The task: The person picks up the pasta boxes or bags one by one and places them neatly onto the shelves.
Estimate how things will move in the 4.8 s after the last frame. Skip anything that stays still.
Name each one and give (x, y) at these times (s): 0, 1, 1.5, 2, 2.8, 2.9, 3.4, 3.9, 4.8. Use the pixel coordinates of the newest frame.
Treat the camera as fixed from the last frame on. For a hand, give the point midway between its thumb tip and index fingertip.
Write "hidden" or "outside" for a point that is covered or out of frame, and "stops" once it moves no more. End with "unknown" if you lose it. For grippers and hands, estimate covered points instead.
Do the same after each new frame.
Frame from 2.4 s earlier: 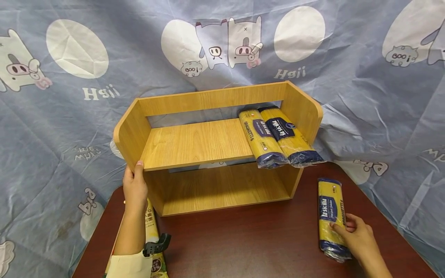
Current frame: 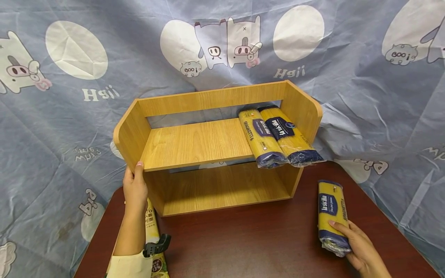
yellow and navy La Sicilia spaghetti pack: (332, 215) (336, 208) (335, 202) (334, 194) (337, 177) (338, 176) (346, 170) (342, 165) (298, 170)
right hand: (337, 218) (342, 214) (342, 209) (341, 203) (344, 190) (344, 188) (351, 184) (348, 184) (310, 188)

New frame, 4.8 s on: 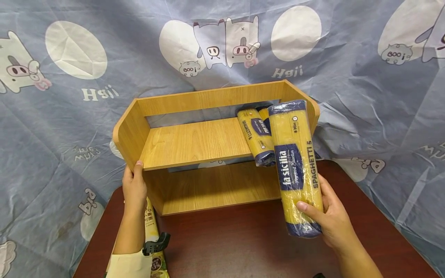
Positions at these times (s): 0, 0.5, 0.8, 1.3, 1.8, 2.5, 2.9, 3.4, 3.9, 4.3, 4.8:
yellow and navy La Sicilia spaghetti pack: (296, 168) (270, 178) (257, 182) (246, 183) (245, 181) (243, 169) (240, 161) (239, 155) (239, 155) (238, 150) (236, 142)
right hand: (308, 186) (289, 192) (273, 193) (260, 192) (257, 187) (257, 178) (256, 169) (254, 162) (246, 185) (245, 176) (242, 164)

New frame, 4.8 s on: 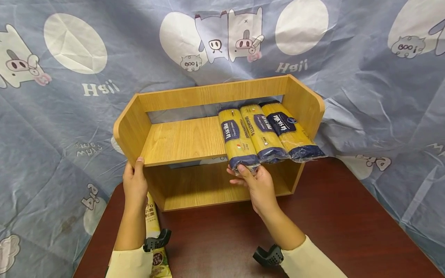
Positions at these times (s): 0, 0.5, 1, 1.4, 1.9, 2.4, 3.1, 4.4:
light yellow pasta bag with Chinese lettering: (152, 227) (152, 227) (152, 227) (152, 227) (152, 227) (152, 227) (144, 235) (146, 231)
left hand: (146, 155) (145, 155) (143, 154) (140, 165) (137, 187) (140, 210) (144, 234) (153, 232)
right hand: (244, 161) (242, 161) (249, 181) (283, 162) (339, 114) (328, 104) (319, 104) (319, 104)

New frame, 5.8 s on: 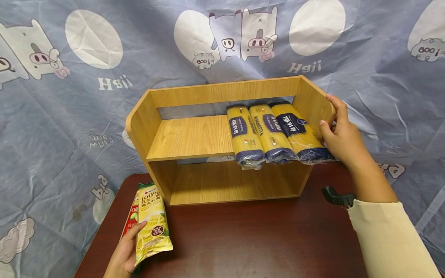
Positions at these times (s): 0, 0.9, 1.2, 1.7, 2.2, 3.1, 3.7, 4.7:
light yellow pasta bag with Chinese lettering: (152, 219) (154, 222) (151, 220) (150, 216) (143, 212) (135, 207) (138, 202) (165, 200)
left hand: (153, 221) (160, 225) (158, 224) (160, 223) (157, 221) (155, 219) (158, 217) (176, 215)

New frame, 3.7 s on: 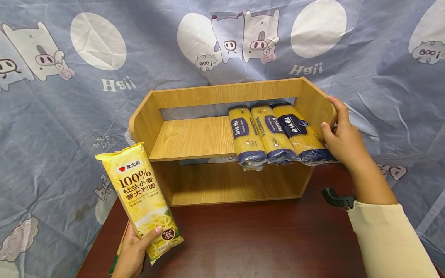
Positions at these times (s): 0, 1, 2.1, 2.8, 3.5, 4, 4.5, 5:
light yellow pasta bag with Chinese lettering: (141, 202) (167, 200) (176, 197) (182, 188) (187, 174) (189, 163) (191, 157) (191, 156)
left hand: (160, 217) (178, 215) (185, 210) (190, 200) (192, 183) (191, 170) (195, 162) (192, 170)

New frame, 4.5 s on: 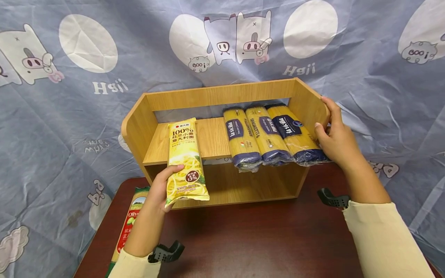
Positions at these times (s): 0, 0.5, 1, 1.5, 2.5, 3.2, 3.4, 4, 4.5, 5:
light yellow pasta bag with Chinese lettering: (186, 160) (186, 159) (186, 158) (187, 157) (203, 150) (215, 145) stops
left hand: (190, 164) (187, 173) (187, 179) (189, 178) (205, 170) (217, 161) (218, 160) (218, 162) (216, 166) (205, 172)

